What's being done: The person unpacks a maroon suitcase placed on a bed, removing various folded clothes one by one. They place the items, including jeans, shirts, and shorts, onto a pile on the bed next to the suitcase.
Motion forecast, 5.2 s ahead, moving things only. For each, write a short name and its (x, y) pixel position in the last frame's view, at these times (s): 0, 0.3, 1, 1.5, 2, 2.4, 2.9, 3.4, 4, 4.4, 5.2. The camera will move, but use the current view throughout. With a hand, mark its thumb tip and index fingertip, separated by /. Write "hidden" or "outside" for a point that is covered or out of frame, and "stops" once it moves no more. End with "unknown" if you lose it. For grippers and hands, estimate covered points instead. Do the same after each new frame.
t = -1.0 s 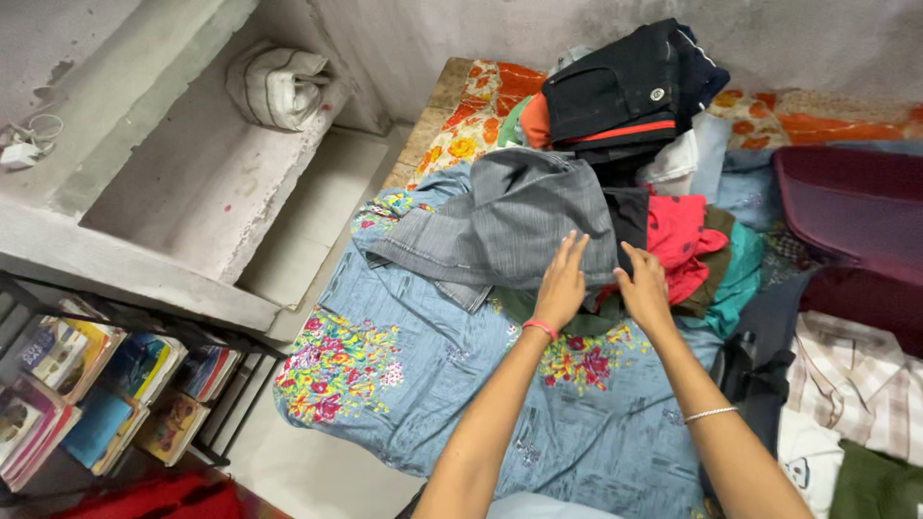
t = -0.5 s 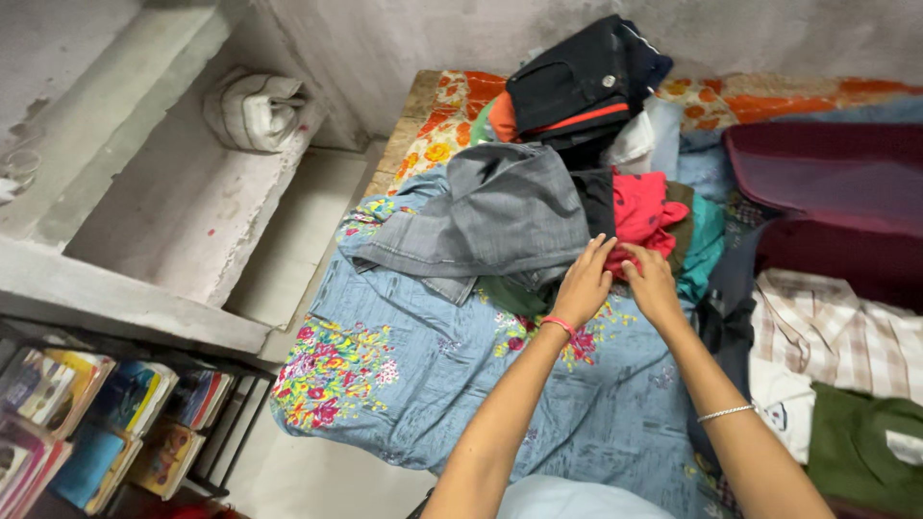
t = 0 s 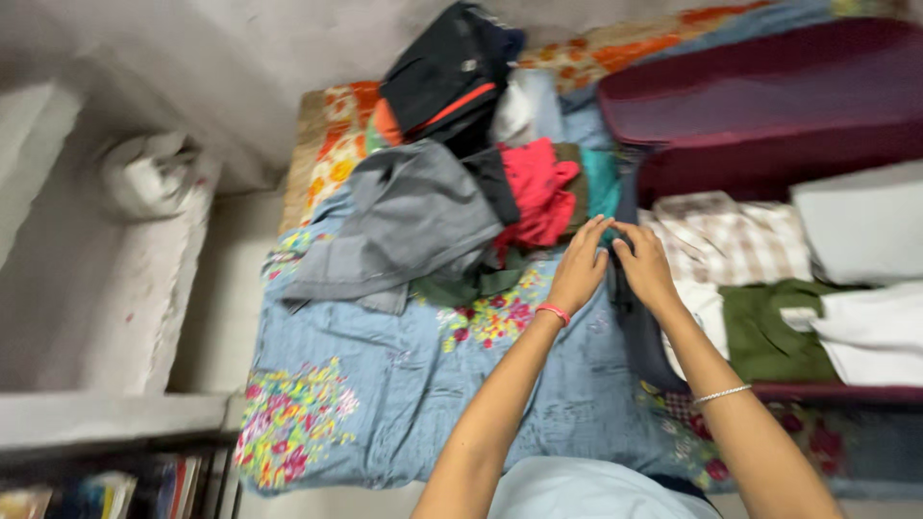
light grey folded trousers: (868, 223) (868, 223) (868, 223) (868, 223) (868, 223) (855, 220) (881, 195) (900, 206) (841, 249) (793, 247) (716, 224)
left hand: (604, 253)/(608, 220) (724, 265)/(742, 236) (818, 295)/(828, 275) (751, 250)/(735, 238) (755, 231)/(730, 229) (763, 237)/(746, 231) (779, 207)/(760, 211) (778, 190)/(758, 191) (732, 224)/(702, 232) (697, 226)/(670, 234) (602, 199)/(588, 207)
right hand: (618, 243)/(617, 225) (736, 260)/(737, 244) outside outside (898, 242)/(918, 224) (868, 249)/(913, 232) (892, 234)/(921, 235) outside (891, 259)/(890, 268) (837, 261)/(834, 271) (770, 196)/(770, 201)

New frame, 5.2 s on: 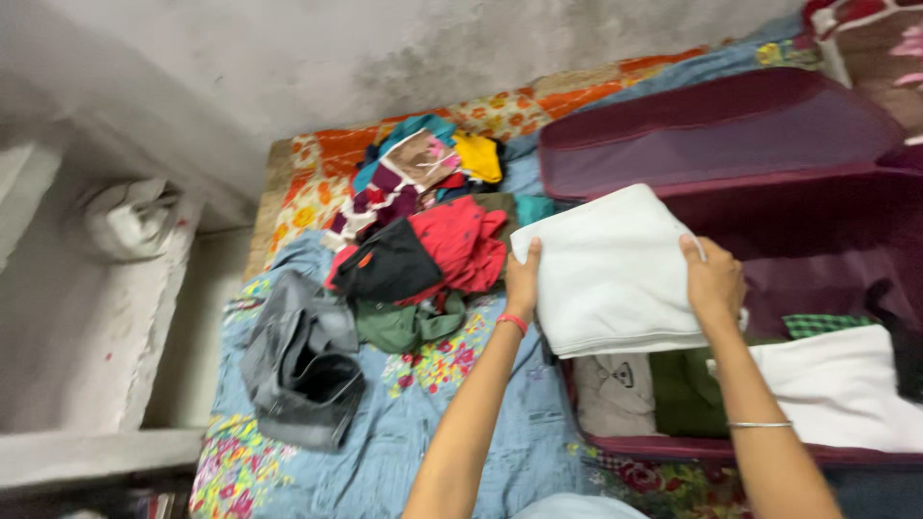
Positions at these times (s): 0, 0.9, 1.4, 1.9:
light grey folded trousers: (617, 271) (382, 297) (352, 269) (322, 157)
left hand: (536, 240)/(530, 246) (375, 308)/(359, 308) (332, 270)/(347, 263) (286, 161)/(286, 161)
right hand: (683, 238)/(690, 240) (445, 255)/(433, 255) (441, 225)/(437, 225) (425, 105)/(431, 120)

